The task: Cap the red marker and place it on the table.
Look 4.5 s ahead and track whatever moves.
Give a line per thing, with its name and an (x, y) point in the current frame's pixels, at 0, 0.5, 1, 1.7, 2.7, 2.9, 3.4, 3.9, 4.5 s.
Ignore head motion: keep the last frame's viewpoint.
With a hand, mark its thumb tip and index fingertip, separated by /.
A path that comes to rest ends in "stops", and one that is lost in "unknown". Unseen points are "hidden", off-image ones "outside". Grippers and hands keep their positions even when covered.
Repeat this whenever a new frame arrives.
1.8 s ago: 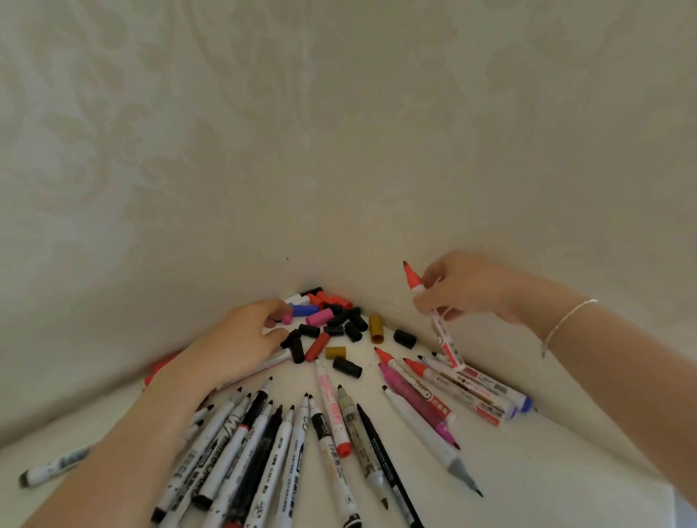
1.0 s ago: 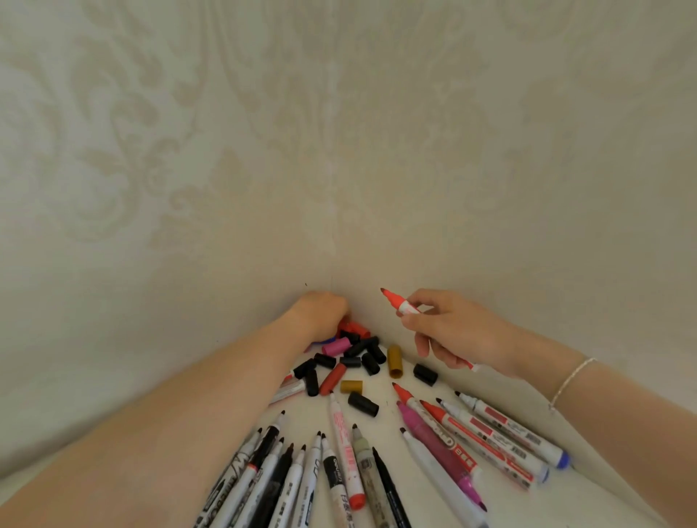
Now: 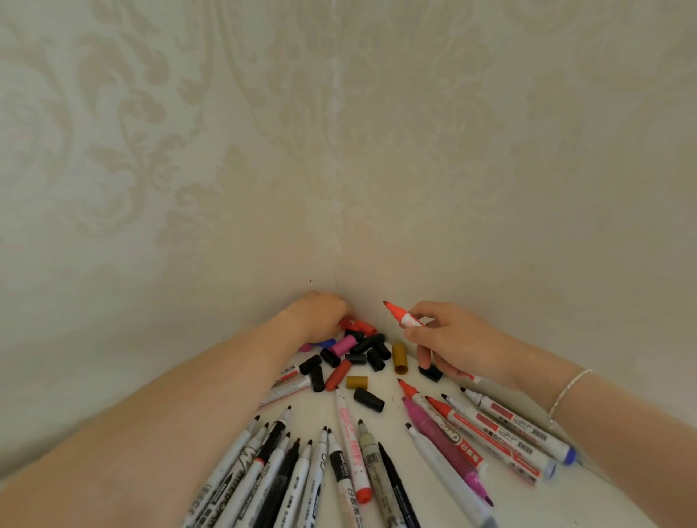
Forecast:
red marker with white barrel: (423, 333) (343, 300) (249, 335) (179, 329) (209, 370) (207, 368) (225, 359) (203, 376) (203, 376)
red marker cap: (345, 323) (315, 283) (312, 301) (300, 294) (196, 391) (196, 389) (192, 389) stops
red marker with bold lettering: (441, 422) (441, 422) (441, 422) (441, 422) (441, 422) (443, 425) (413, 380) (410, 319) (410, 320)
red marker cap: (348, 324) (348, 324) (348, 324) (348, 324) (348, 324) (348, 324) (348, 324) (348, 324) (341, 297)
left hand: (340, 321)/(343, 322) (326, 295)/(328, 277) (328, 317)/(336, 297) (333, 294)/(325, 305) (221, 381)/(215, 375) (229, 392)/(223, 376) (253, 364)/(252, 356) (329, 315)/(351, 303) (340, 298)/(343, 291)
right hand: (402, 326)/(395, 325) (376, 300)/(373, 288) (347, 324)/(343, 313) (324, 311)/(335, 309) (419, 381)/(427, 383) (411, 382)/(423, 385) (389, 344)/(402, 352) (396, 303)/(402, 311) (399, 314)/(402, 312)

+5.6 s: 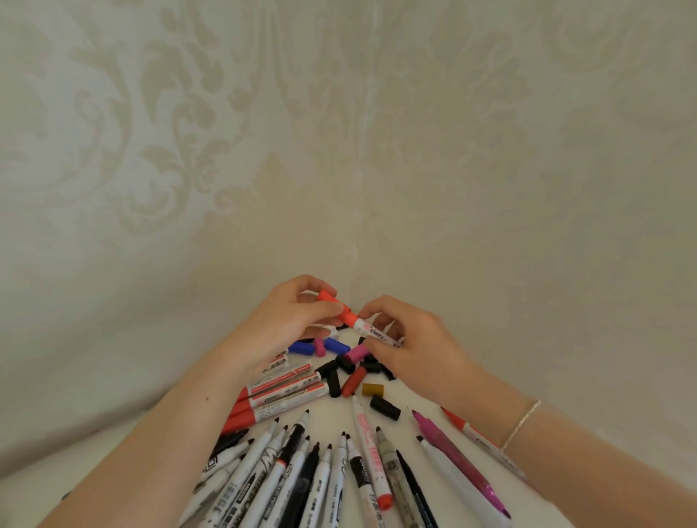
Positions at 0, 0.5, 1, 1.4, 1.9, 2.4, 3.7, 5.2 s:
red marker with bold lettering: (374, 332) (376, 338) (368, 335) (360, 331) (359, 328) (255, 364) (251, 368) (251, 368)
red marker cap: (331, 302) (338, 326) (335, 329) (332, 328) (314, 319) (207, 378) (214, 385) (214, 385)
red marker with white barrel: (490, 450) (490, 450) (490, 450) (490, 450) (490, 450) (502, 452) (465, 367) (405, 333)
red marker cap: (376, 336) (376, 336) (376, 336) (376, 336) (376, 336) (376, 336) (379, 338) (362, 308)
left hand: (343, 305)/(341, 298) (346, 325)/(339, 319) (362, 304)/(365, 327) (354, 305)/(360, 325) (359, 327)/(356, 339) (242, 368)/(238, 366) (379, 328)/(363, 333) (363, 299)/(361, 294)
right hand: (365, 335)/(353, 320) (367, 340)/(350, 325) (346, 333)/(351, 338) (344, 327)/(343, 330) (339, 341)/(350, 329) (482, 439)/(493, 430) (438, 349)/(447, 356) (392, 328)/(389, 331)

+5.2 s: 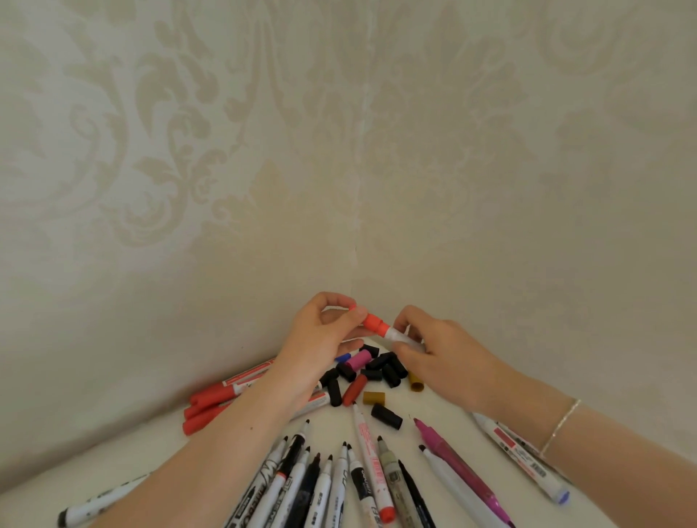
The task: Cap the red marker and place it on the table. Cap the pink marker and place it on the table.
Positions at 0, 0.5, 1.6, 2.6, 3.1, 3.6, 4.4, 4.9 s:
red marker with white barrel: (406, 341) (401, 333) (263, 366) (259, 371) hidden hidden hidden hidden
red marker cap: (363, 316) (361, 317) (221, 382) (224, 382) hidden hidden hidden hidden
pink double-ended marker: (463, 471) (463, 471) (457, 464) (430, 381) (431, 341) (426, 341) (409, 340) (405, 341)
large pink cap: (359, 360) (359, 360) (359, 360) (363, 357) (362, 316) (361, 316) (366, 320) (372, 345)
left hand: (364, 307)/(362, 302) (378, 319)/(379, 302) (244, 370)/(243, 360) (363, 346)/(358, 346) (365, 326)/(375, 305) (363, 323)/(380, 301) (378, 317)/(372, 307) (392, 333)/(387, 334)
right hand: (393, 336)/(390, 338) (382, 324)/(388, 331) (434, 439)/(447, 436) (408, 364)/(414, 352) (414, 349)/(405, 327) (410, 347)/(393, 325) (403, 344)/(383, 326) (400, 345)/(380, 335)

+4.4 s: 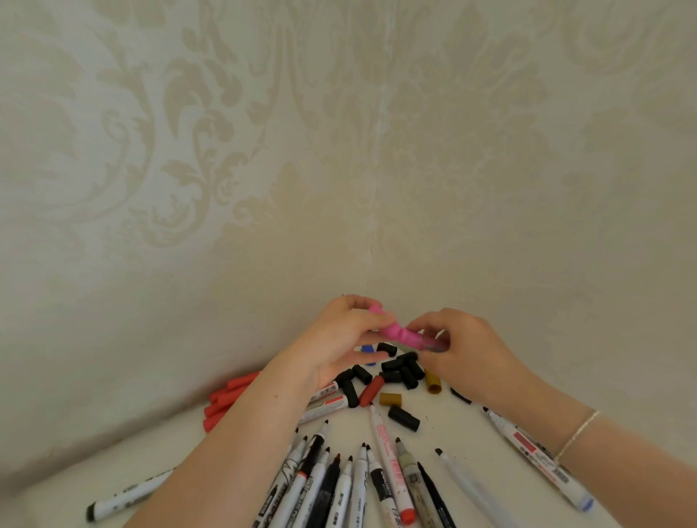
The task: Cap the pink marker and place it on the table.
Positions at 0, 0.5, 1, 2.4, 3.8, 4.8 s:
pink double-ended marker: (427, 342) (424, 343) (405, 339) (448, 318) (436, 293) (434, 293)
large pink cap: (383, 321) (390, 347) hidden (470, 283) (486, 284) (487, 285)
small pink cap: hidden hidden hidden hidden (373, 292) (362, 306)
left hand: (395, 319)/(389, 309) (410, 335)/(404, 336) (399, 325)/(401, 323) (335, 352)/(343, 341) (373, 286)/(371, 282) (374, 316)/(374, 302)
right hand: (421, 346)/(400, 328) (418, 347)/(398, 337) (390, 339)/(386, 328) (470, 259)/(452, 287) (446, 273)/(455, 283) (449, 274)/(451, 282)

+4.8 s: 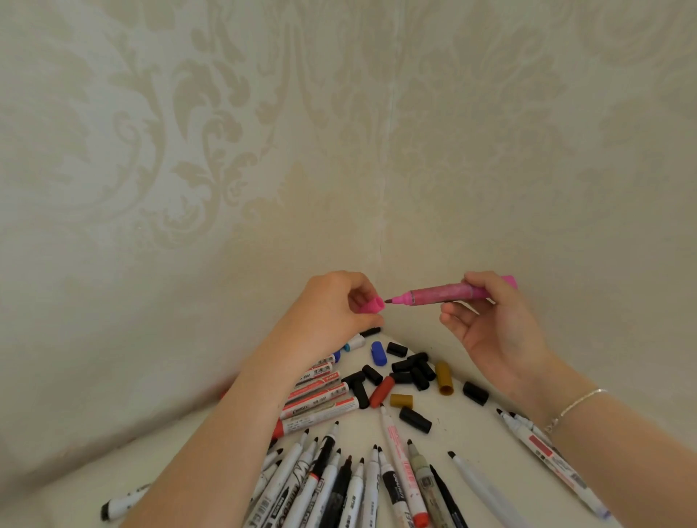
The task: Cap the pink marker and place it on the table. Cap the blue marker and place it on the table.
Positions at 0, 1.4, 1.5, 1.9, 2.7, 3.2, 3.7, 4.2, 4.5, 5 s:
pink double-ended marker: (446, 293) (407, 315) (410, 313) (390, 322) (397, 328) (371, 355) (312, 387) stops
large pink cap: (502, 284) (453, 321) (457, 322) (448, 327) (431, 336) (377, 357) (339, 371) (336, 372) hidden hidden
small pink cap: (372, 306) (373, 314) (368, 309) (358, 316) (370, 318) hidden hidden hidden hidden hidden
left hand: (384, 316)/(385, 302) (389, 296)/(380, 319) (388, 285)/(388, 316) (379, 286)/(385, 318) (387, 294)/(372, 320) (372, 361)/(375, 347) (307, 400)/(304, 369) (310, 387)/(304, 366) (363, 352)/(366, 350) (395, 376)/(404, 359)
right hand: (461, 273)/(464, 281) (411, 306)/(405, 306) (415, 310)/(402, 306) (377, 326)/(369, 313) (381, 327)/(395, 332) (375, 364)/(374, 346) (420, 352)/(405, 347) (544, 396)/(527, 401) (577, 418)/(559, 417) (533, 433)/(540, 423)

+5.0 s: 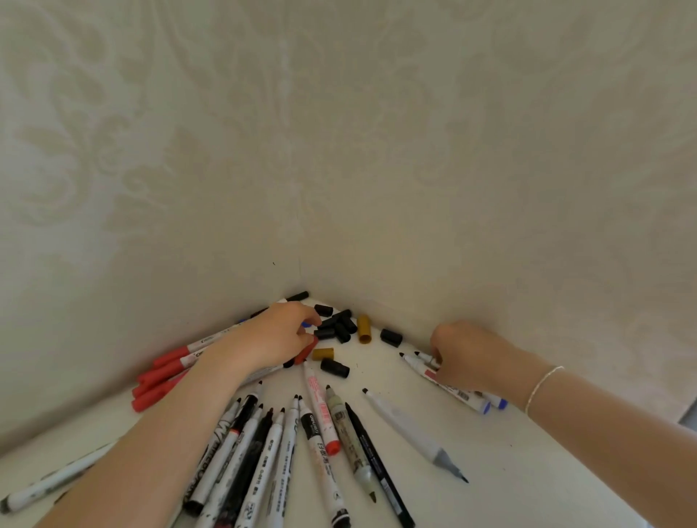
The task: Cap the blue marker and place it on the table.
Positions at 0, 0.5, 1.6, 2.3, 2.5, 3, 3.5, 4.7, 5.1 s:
white marker with pale blue end: (445, 383) (411, 352) (368, 312) (353, 299) (343, 300) (322, 289) (308, 288) (224, 327) (223, 329)
blue marker cap: (306, 324) (305, 315) (318, 304) (290, 276) (301, 289) (290, 286) (288, 287) hidden hidden
white marker with dark blue end: (472, 388) (472, 388) (472, 388) (472, 388) (472, 388) (472, 388) (472, 388) (454, 377) (390, 353)
left hand: (314, 332)/(324, 316) (297, 327)/(310, 313) (315, 302)/(310, 296) (289, 285)/(303, 262) (299, 297)/(318, 277) (322, 283)/(312, 296) (320, 280)/(304, 292) (195, 326)/(199, 316) (192, 331)/(194, 323)
right hand: (432, 360)/(440, 352) (388, 345)/(396, 347) (355, 303)/(347, 312) (343, 301)/(332, 300) (333, 308)/(323, 306) (296, 306)/(321, 293) (290, 304)/(315, 293) (417, 348)/(428, 336) (374, 346)/(375, 341)

